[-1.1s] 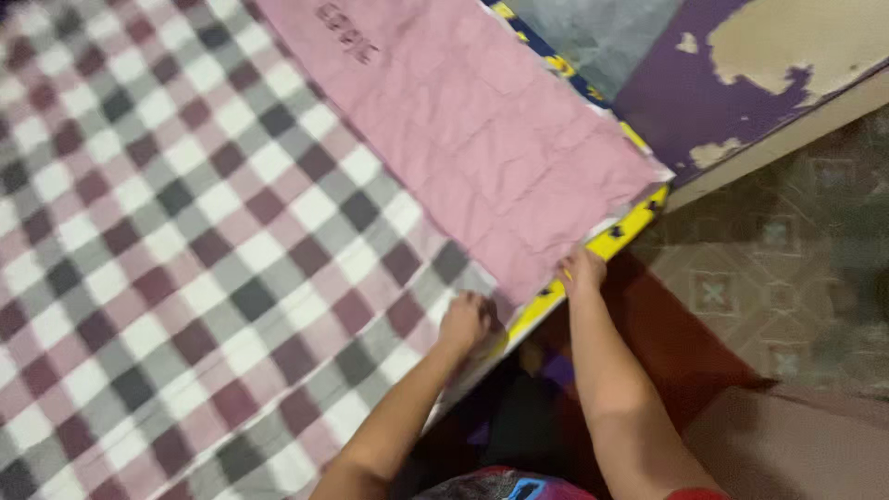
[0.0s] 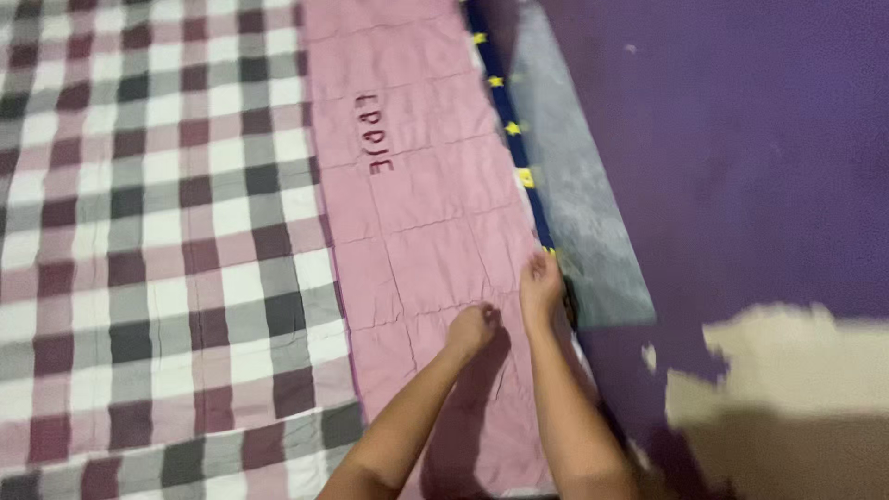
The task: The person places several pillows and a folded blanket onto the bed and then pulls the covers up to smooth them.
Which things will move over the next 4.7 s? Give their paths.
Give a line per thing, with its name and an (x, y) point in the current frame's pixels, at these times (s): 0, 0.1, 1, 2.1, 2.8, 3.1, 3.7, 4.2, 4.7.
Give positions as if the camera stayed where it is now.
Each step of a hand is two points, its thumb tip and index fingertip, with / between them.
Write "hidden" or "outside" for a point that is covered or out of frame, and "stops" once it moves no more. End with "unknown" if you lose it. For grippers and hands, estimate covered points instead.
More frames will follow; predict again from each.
checkered quilt with pink border: (208, 208) (204, 215) (230, 232) (179, 290) (182, 420) (145, 486) (236, 430) (236, 430) outside
left hand: (496, 312)/(492, 310) (502, 294)/(498, 292) (496, 247)/(489, 247) (512, 485)/(499, 426) outside outside outside outside outside
right hand: (525, 270)/(533, 260) (503, 220)/(508, 212) (481, 175)/(480, 175) (498, 376)/(510, 347) outside outside outside outside outside

